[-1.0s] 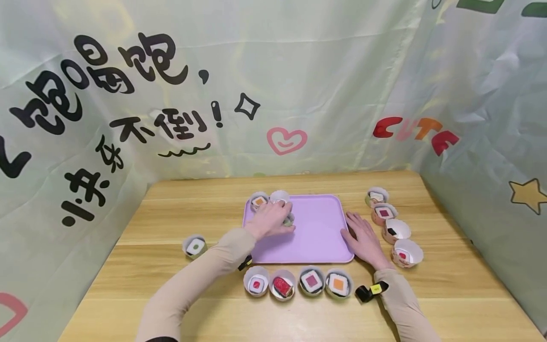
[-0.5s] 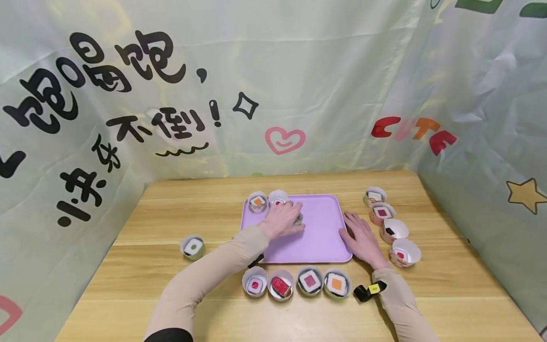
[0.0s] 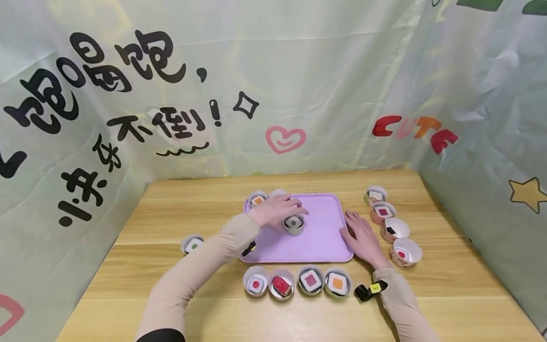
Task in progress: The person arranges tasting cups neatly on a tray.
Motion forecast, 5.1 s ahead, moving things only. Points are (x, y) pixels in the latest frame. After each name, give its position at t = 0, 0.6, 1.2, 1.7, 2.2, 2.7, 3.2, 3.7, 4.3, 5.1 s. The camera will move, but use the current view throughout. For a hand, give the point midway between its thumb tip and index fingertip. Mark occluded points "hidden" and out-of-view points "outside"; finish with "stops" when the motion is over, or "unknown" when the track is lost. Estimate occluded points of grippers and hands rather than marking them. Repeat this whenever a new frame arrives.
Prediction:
paper cup with green-centered sushi: (294, 224) (297, 222) (300, 218) (302, 213) (304, 206) (304, 203) stops
left hand: (301, 224) (305, 223) (309, 220) (311, 214) (313, 207) (312, 203) (312, 202) (312, 201) (312, 200) (314, 197)

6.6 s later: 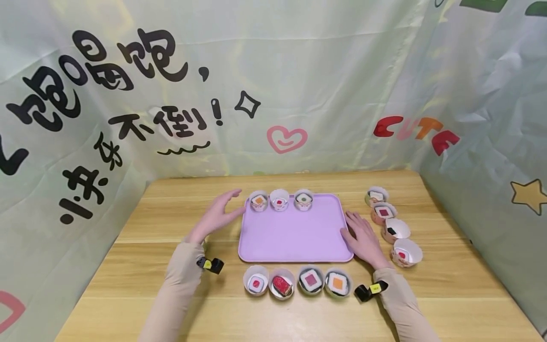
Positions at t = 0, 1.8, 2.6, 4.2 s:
left hand: (247, 200) (214, 241) (208, 251) (210, 241)

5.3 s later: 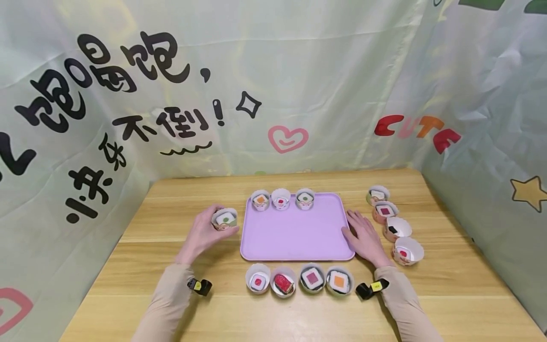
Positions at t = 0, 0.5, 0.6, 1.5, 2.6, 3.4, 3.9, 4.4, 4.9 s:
paper cup with green-centered sushi: (225, 220) (245, 214) (249, 212) (281, 211) (319, 192) (332, 204) (329, 210) (330, 204) (331, 200)
left hand: (236, 222) (257, 215) (262, 214) (293, 213) (327, 196) (338, 206) (337, 209) (337, 202) (335, 198)

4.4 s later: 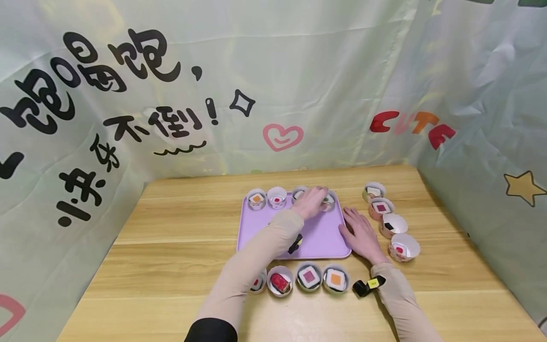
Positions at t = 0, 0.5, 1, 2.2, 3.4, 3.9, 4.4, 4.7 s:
left hand: (333, 200) (332, 196) (331, 194) (336, 200) (248, 208) (242, 221) (242, 224) (245, 227)

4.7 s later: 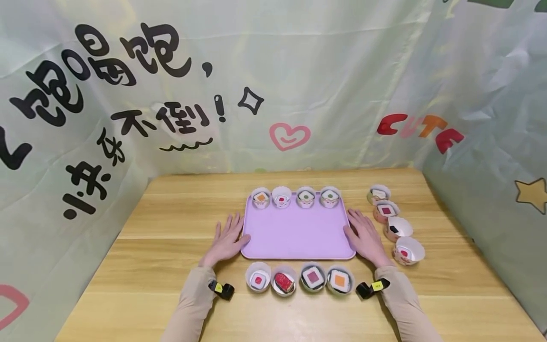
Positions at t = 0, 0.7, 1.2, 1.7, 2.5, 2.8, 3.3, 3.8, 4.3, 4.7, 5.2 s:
paper cup with white sushi: (379, 195) (379, 195) (379, 195) (379, 195) (379, 195) (374, 192) (373, 192) (373, 192) (373, 191) (372, 189) (371, 184)
right hand: (351, 220) (351, 220) (353, 216) (356, 197) (376, 187) (374, 189) (373, 193) (377, 196) (376, 196) (375, 192) (371, 186)

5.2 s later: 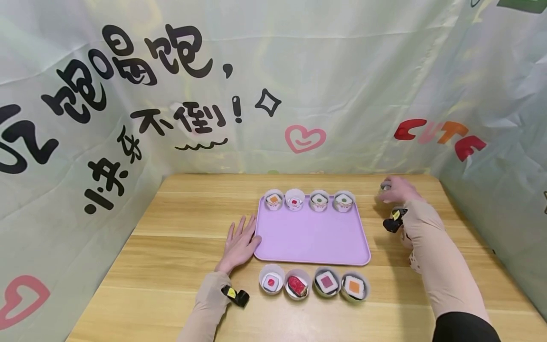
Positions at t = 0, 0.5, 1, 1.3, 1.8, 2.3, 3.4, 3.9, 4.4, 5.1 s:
paper cup with white sushi: (386, 189) (381, 180) (373, 173) (365, 171) (352, 171) (332, 178) (299, 199) (288, 204) (279, 211) (274, 216)
right hand: (386, 191) (383, 182) (373, 174) (366, 171) (352, 172) (333, 177) (300, 199) (289, 205) (282, 212) (277, 216)

